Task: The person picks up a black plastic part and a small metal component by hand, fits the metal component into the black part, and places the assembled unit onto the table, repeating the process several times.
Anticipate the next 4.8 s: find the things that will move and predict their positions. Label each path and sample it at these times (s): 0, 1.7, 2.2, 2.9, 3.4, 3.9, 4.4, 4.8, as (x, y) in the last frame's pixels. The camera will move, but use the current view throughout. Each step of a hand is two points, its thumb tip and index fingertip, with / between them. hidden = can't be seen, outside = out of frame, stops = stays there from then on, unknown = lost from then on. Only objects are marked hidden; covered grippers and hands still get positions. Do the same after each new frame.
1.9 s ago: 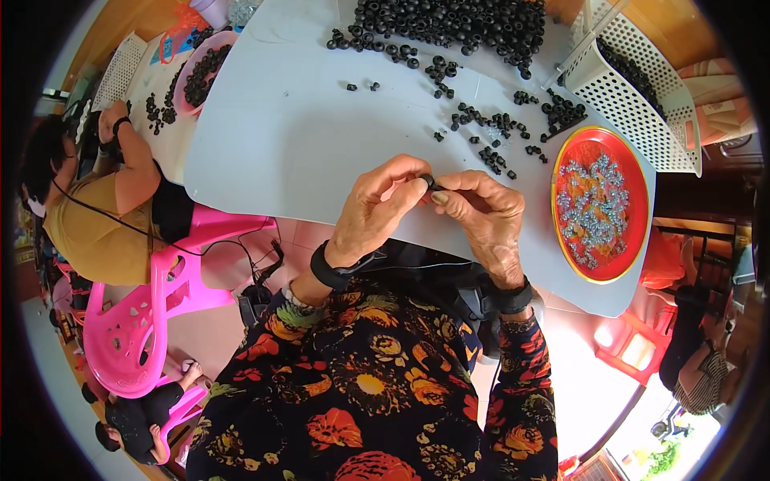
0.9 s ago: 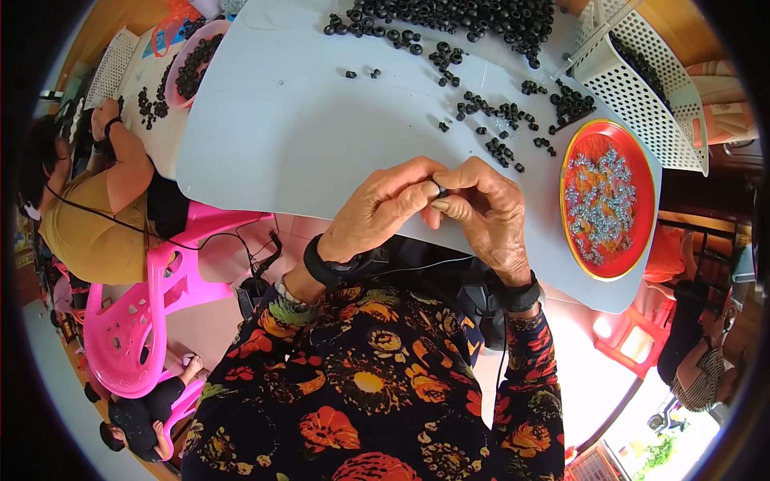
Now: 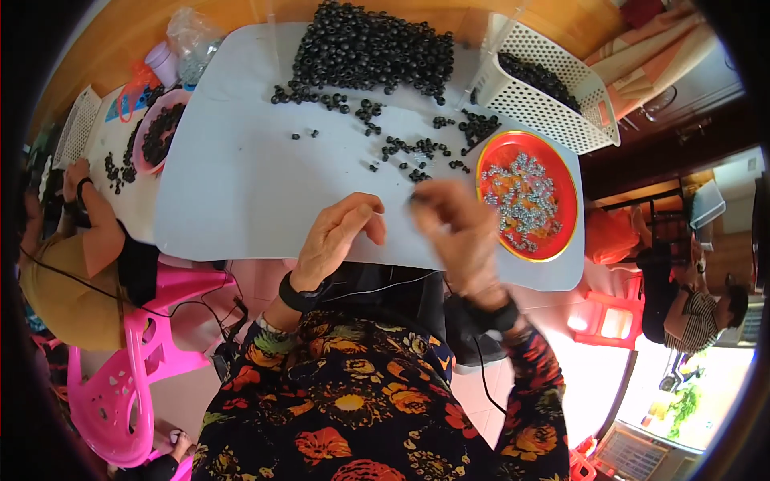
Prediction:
small metal spring: hidden hidden hidden hidden hidden hidden (405, 164) (384, 203)
left hand: (368, 204)/(383, 213) (367, 194)/(385, 195) (368, 202)/(385, 201) (373, 206)/(383, 209) (376, 208)/(386, 211) (375, 207)/(386, 211) (372, 203)/(384, 208) (370, 202)/(384, 204)
right hand: (424, 201)/(426, 185) (380, 217)/(381, 196) (380, 220)/(381, 200) (445, 163)/(440, 154) (432, 162)/(430, 152) (419, 164)/(415, 153) (414, 171)/(409, 158) (393, 209)/(386, 202)

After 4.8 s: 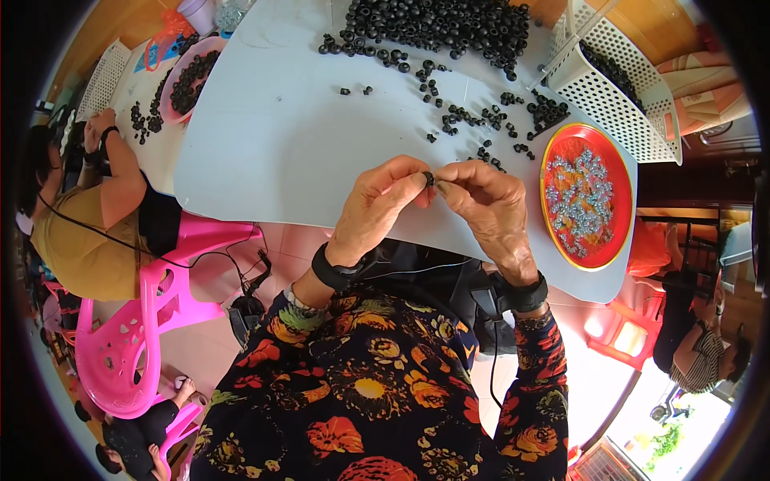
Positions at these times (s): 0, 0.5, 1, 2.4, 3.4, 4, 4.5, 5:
small black plastic plunger: hidden hidden (453, 135) (439, 193) stops
left hand: (420, 177)/(434, 179) (425, 182)/(434, 185) (425, 180)/(434, 187) (429, 189)/(434, 188) (428, 184)/(428, 178) (431, 189)/(431, 181) unknown
right hand: (445, 188)/(438, 179) (442, 187)/(438, 181) (464, 141)/(462, 129) (439, 205)/(444, 195) (441, 199)/(438, 184) (443, 202)/(441, 189) stops

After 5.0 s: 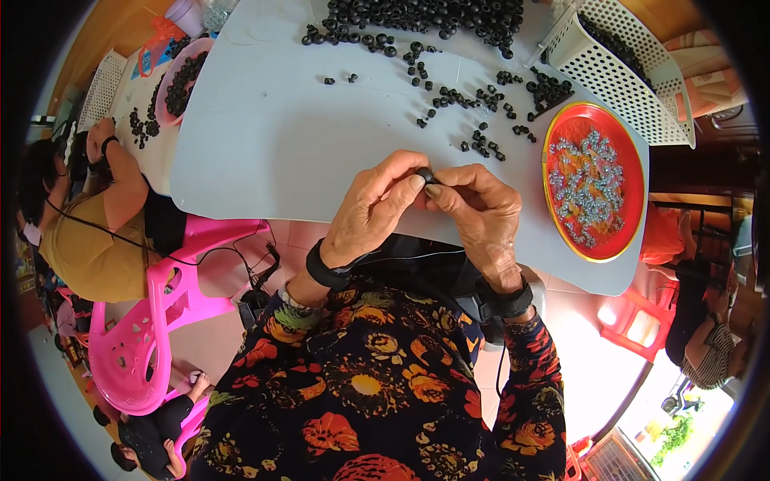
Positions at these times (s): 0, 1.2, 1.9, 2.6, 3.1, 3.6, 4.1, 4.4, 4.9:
round black plastic part: (425, 176) (445, 178) hidden hidden hidden hidden hidden hidden hidden
small metal spring: hidden hidden hidden hidden hidden hidden hidden (590, 132) (488, 103)
left hand: (420, 176)/(425, 171) (436, 167)/(445, 178) (418, 172)/(432, 176) (417, 177)/(426, 179) (412, 180)/(421, 181) (411, 183)/(423, 183) (413, 185)/(422, 184) (419, 185)/(429, 184) (422, 187)/(431, 183)
right hand: (434, 191)/(436, 176) (440, 192)/(441, 170) (617, 51)/(617, 45) (593, 156)/(592, 146) (617, 149)/(614, 139) (588, 150)/(589, 141) (578, 140)/(580, 132) (596, 139)/(597, 138) (505, 110)/(503, 104)

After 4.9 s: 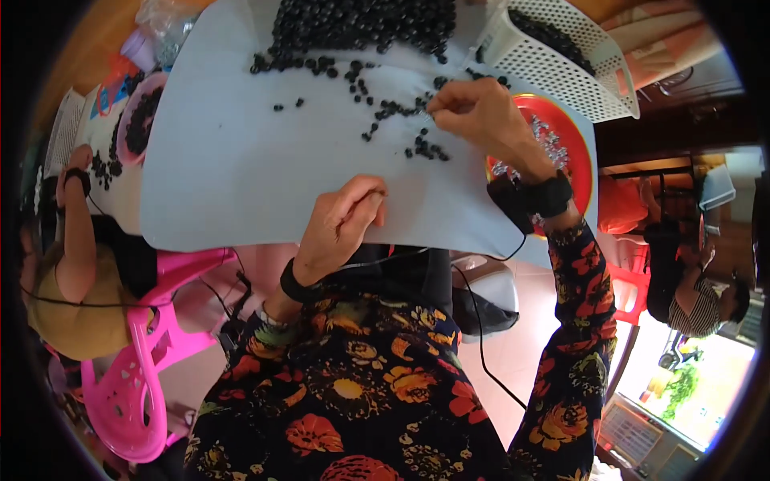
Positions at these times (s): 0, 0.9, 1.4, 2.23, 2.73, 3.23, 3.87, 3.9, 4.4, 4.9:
right hand: (444, 114)/(442, 109) (559, 136)/(555, 127) (573, 131)/(566, 121) (543, 140)/(546, 139) (544, 143)/(545, 138) (540, 142)/(543, 133) (440, 122)/(438, 116) (436, 125)/(434, 118) (551, 131)/(550, 125) (557, 153)/(553, 144)

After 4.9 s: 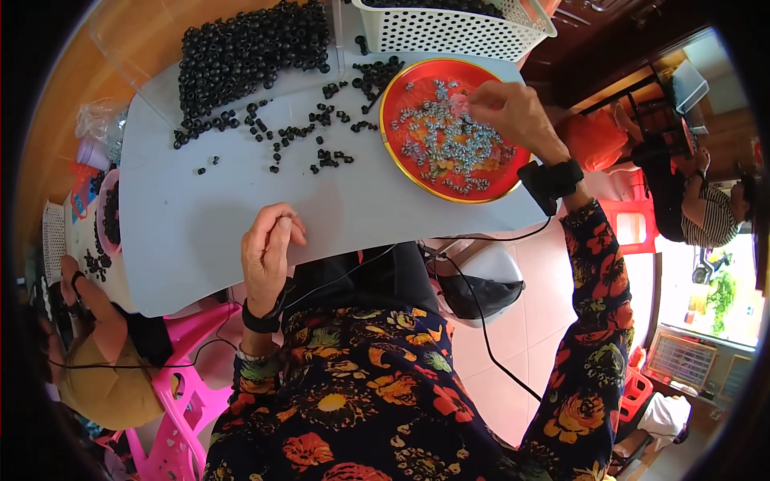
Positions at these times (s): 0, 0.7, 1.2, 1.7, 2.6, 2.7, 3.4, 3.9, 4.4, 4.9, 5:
right hand: (482, 107)/(476, 100) (474, 92)/(474, 87) (486, 91)/(485, 85) (470, 96)/(458, 86) (463, 111)/(457, 98) (463, 110)/(456, 97) (477, 102)/(474, 94) (510, 88)/(504, 84) (509, 104)/(503, 95) (499, 118)/(494, 106) (498, 118)/(496, 106)

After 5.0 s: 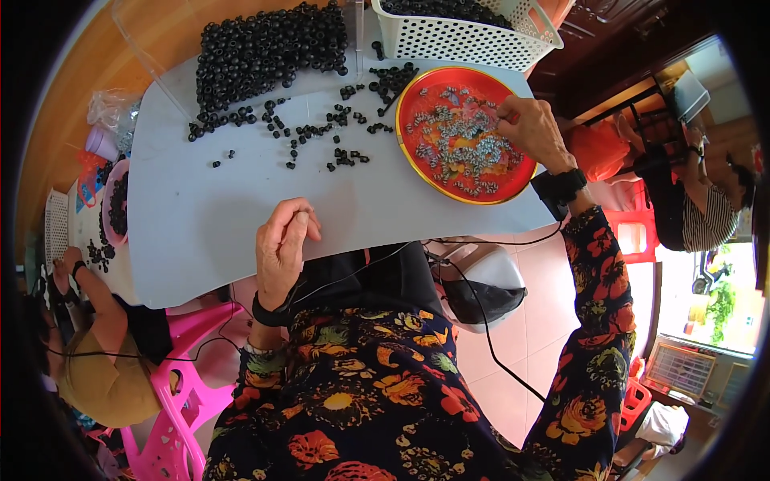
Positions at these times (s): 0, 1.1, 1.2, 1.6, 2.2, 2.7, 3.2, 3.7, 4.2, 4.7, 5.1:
small black plastic plunger: hidden hidden hidden hidden hidden hidden hidden (312, 160) (330, 215) (336, 220) hidden
left hand: (302, 214)/(311, 211) (299, 202)/(309, 190) (306, 203)/(319, 198) (306, 214)/(313, 208) (305, 214)/(310, 208) (312, 214)/(317, 208) (289, 215)/(292, 208) (289, 213)/(294, 208) (276, 222)/(281, 215) (206, 136)/(210, 124) (250, 128)/(248, 119)
right hand: (503, 126)/(501, 114) (309, 190)/(302, 185) (320, 188)/(314, 181) (496, 105)/(499, 100) (497, 129)/(495, 120) (372, 163)/(368, 154) (314, 155)/(306, 144) (322, 165)/(315, 154) (339, 214)/(333, 204) (343, 218)/(339, 210) (344, 232)/(338, 225)

